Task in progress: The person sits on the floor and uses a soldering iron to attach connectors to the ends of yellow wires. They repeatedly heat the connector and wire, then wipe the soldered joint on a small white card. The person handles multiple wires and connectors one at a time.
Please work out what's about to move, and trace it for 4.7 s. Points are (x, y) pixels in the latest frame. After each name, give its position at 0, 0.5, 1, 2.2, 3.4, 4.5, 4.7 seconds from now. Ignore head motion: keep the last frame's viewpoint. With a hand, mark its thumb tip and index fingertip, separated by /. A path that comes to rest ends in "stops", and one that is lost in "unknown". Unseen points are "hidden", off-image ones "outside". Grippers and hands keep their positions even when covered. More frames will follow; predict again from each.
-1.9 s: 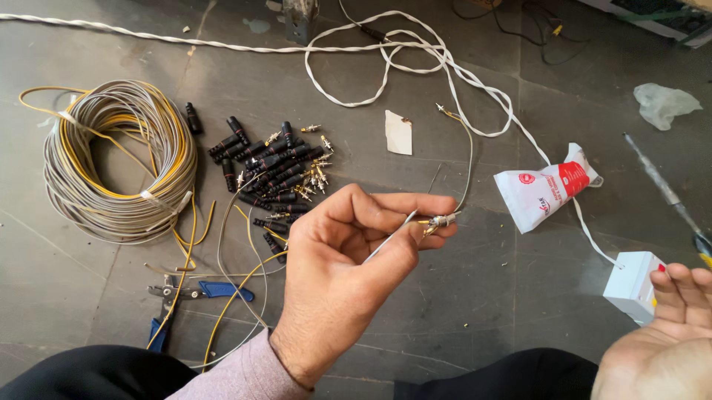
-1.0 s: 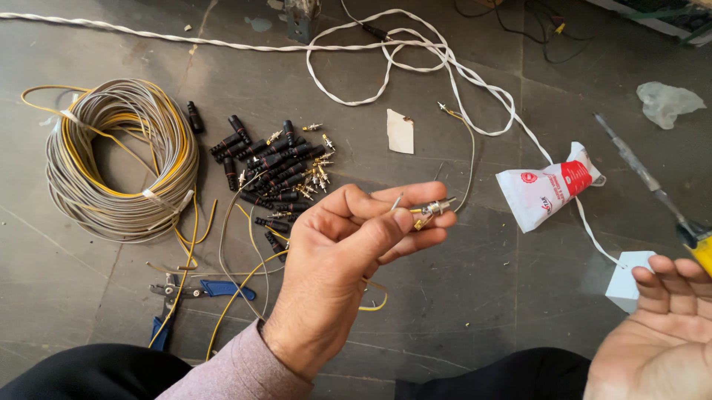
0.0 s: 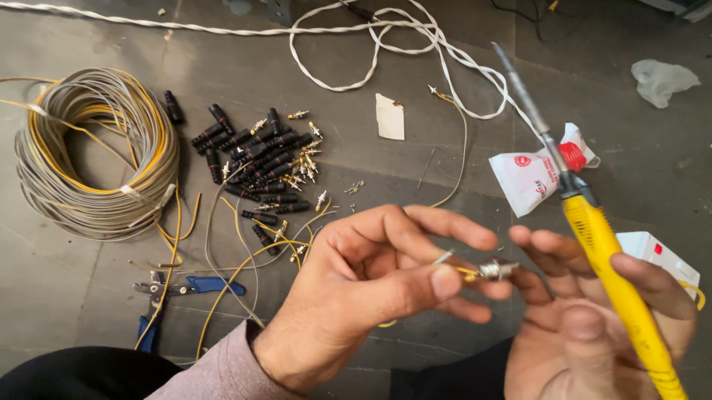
yellow soldering iron: (590, 228) (524, 233) (530, 233) (521, 231) stops
yellow and grey wire pair with metal connector: (465, 271) (466, 269) (466, 268) (467, 267) (464, 260) (460, 255) (456, 251)
left hand: (444, 274)/(431, 273) (443, 271)/(445, 265) (444, 268)/(447, 266) (449, 285)/(460, 263) (450, 289)/(443, 278) (441, 259)/(440, 253) (434, 250)/(434, 252)
right hand: (586, 310)/(612, 281) (502, 292)/(552, 269) (501, 287)/(554, 268) (506, 274)/(545, 259) (503, 272)/(545, 252) (507, 267)/(542, 250) (512, 265)/(549, 250)

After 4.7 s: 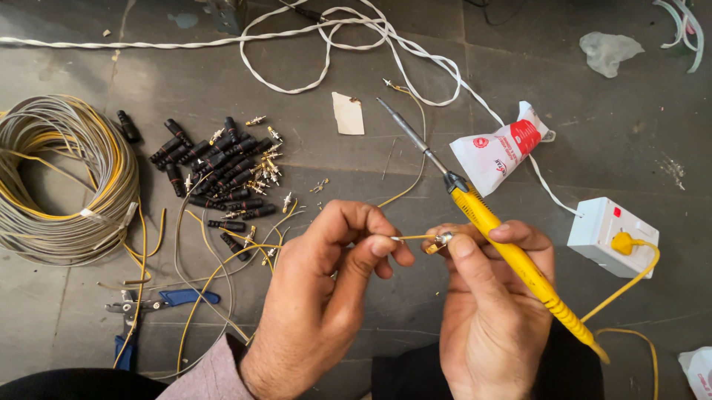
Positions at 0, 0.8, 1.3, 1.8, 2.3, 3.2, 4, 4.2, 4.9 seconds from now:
yellow soldering iron: (472, 208) (469, 207) (452, 208) (448, 206) (443, 205) (445, 203) (520, 193) (542, 178) (471, 183)
yellow and grey wire pair with metal connector: (409, 238) (417, 242) (412, 251) (406, 250) (405, 251) (406, 254) (402, 254) (390, 243) (372, 227)
left hand: (385, 239)/(387, 241) (408, 274)/(407, 260) (402, 294)/(386, 292) (400, 290)/(389, 286) (399, 288)/(379, 285) (402, 294)/(380, 291) (398, 291)/(374, 284) (384, 280)/(361, 277) (370, 262)/(349, 261)
right hand: (466, 245)/(499, 226) (463, 248)/(494, 227) (458, 253)/(483, 222) (454, 253)/(475, 215) (458, 252)/(474, 212) (458, 255)/(478, 214) (574, 204)/(540, 193) (582, 183)/(547, 171) (494, 170)/(473, 179)

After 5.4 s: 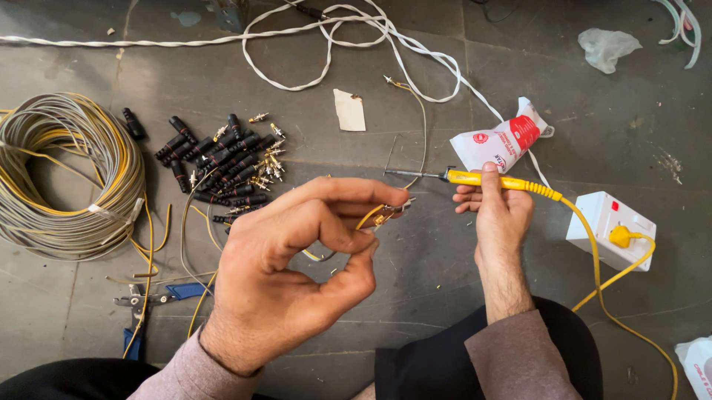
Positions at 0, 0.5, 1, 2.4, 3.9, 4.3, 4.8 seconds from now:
yellow soldering iron: (469, 178) (470, 178) (497, 183) (660, 243) (634, 262) stops
yellow and grey wire pair with metal connector: (368, 216) (369, 215) (367, 218) (364, 226) stops
left hand: (369, 253)/(346, 251) (369, 255)/(347, 249) (367, 254)/(346, 253) (366, 263)/(336, 264) (370, 266)/(340, 268) stops
right hand: (491, 165)/(471, 176) (492, 165)/(472, 176) (531, 167)/(511, 181) (699, 245)/(654, 264) (691, 268)/(646, 267) stops

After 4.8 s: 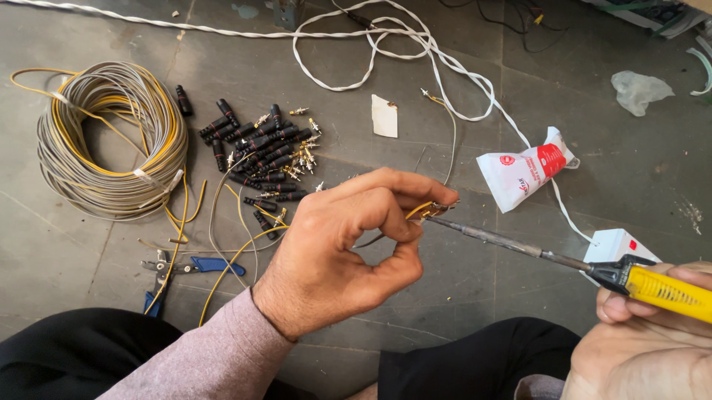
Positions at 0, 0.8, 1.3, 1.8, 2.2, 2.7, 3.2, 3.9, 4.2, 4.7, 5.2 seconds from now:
yellow soldering iron: (659, 289) (660, 289) (660, 288) (666, 292) (694, 171) (671, 250) (620, 250) (562, 223) (553, 222) (556, 215) (504, 185)
yellow and grey wire pair with metal connector: (417, 210) (417, 211) (417, 210) (415, 209) (414, 207) (428, 230) (443, 247) (412, 182) (407, 169) (423, 190) (441, 199)
left hand: (415, 245)/(392, 240) (414, 245)/(393, 244) (414, 243)/(393, 241) (413, 242)/(389, 240) (410, 242)/(386, 239) (422, 268)/(398, 265) (444, 264)/(396, 284) (399, 208)/(398, 201) (398, 188)/(393, 186) (410, 212)/(404, 203) (424, 221)/(425, 207)
right hand: outside/(670, 291) outside/(671, 291) outside/(670, 290) outside/(672, 290) outside/(699, 306) (695, 298)/(656, 276) (651, 283)/(612, 262) (602, 232)/(567, 227) (592, 231)/(559, 228) (596, 223)/(561, 219) (502, 221)/(508, 194)

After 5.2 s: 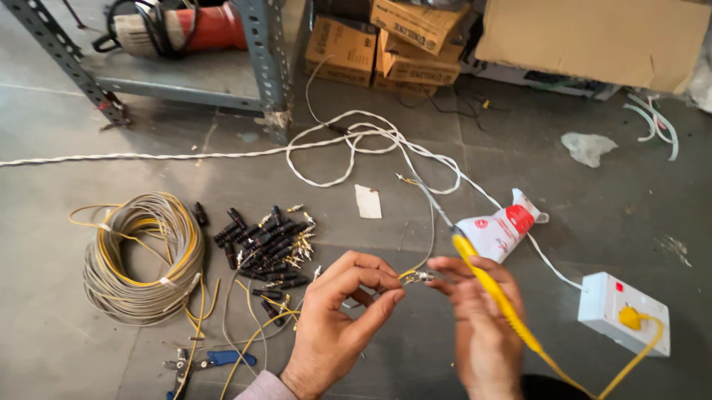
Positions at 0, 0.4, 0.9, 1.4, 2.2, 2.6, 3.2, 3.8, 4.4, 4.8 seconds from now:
yellow soldering iron: (467, 253) (451, 254) (455, 251) (459, 247) (456, 252) (455, 252) (454, 253) (447, 253) (509, 256) (553, 289)
yellow and grey wire pair with metal connector: (406, 276) (407, 282) (406, 288) (414, 285) (409, 285) (407, 284) (404, 284) (403, 286) (380, 265) (355, 249)
left hand: (395, 297)/(393, 285) (397, 299)/(392, 287) (394, 296)/(383, 304) (402, 295)/(402, 296) (397, 289)/(398, 296) (396, 290)/(399, 290) (395, 293)/(390, 291) (394, 288)/(396, 290) (367, 260)/(360, 287) (340, 254)/(344, 269)
right hand: (473, 286)/(473, 260) (437, 289)/(452, 263) (439, 288)/(451, 265) (444, 285)/(458, 262) (438, 289)/(449, 267) (436, 289)/(448, 268) (434, 288)/(447, 268) (428, 292)/(441, 270) (541, 268)/(518, 250) (584, 283)/(559, 292)

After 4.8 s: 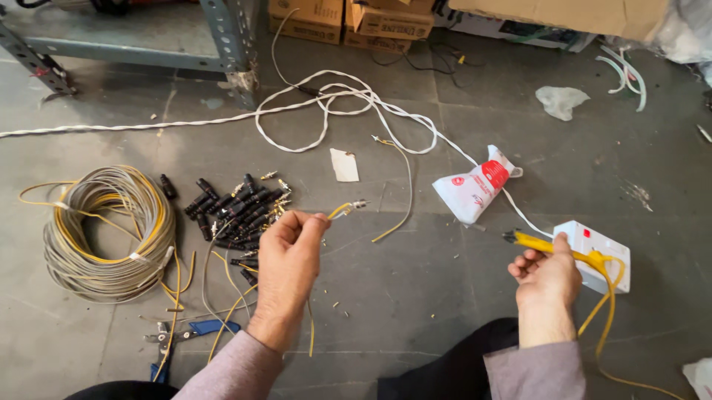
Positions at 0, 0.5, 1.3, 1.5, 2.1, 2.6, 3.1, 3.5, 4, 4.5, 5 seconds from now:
yellow soldering iron: (534, 242) (476, 268) stops
yellow and grey wire pair with metal connector: (337, 211) (336, 210) (346, 199) (366, 216) (379, 262) (372, 257) (367, 259) (365, 259) (382, 237) (396, 66) (395, 127)
left hand: (321, 217)/(327, 231) (321, 216)/(321, 232) (336, 212)/(342, 212) (354, 226)/(360, 229) (368, 262)/(367, 263) (386, 277)/(370, 252) (382, 276)/(368, 257) (372, 279)/(365, 251) (351, 264)/(349, 256) (265, 183)/(254, 166) (213, 144)/(225, 171)
right hand: (563, 236)/(539, 245) (499, 257)/(483, 267) (426, 245)/(417, 261) (414, 250)/(416, 231) (398, 278)/(399, 258) (392, 284)/(400, 276) (389, 292)/(401, 286) (395, 284)/(403, 271) (434, 241)/(437, 227) (444, 91)/(447, 90) (412, 166)/(418, 179)

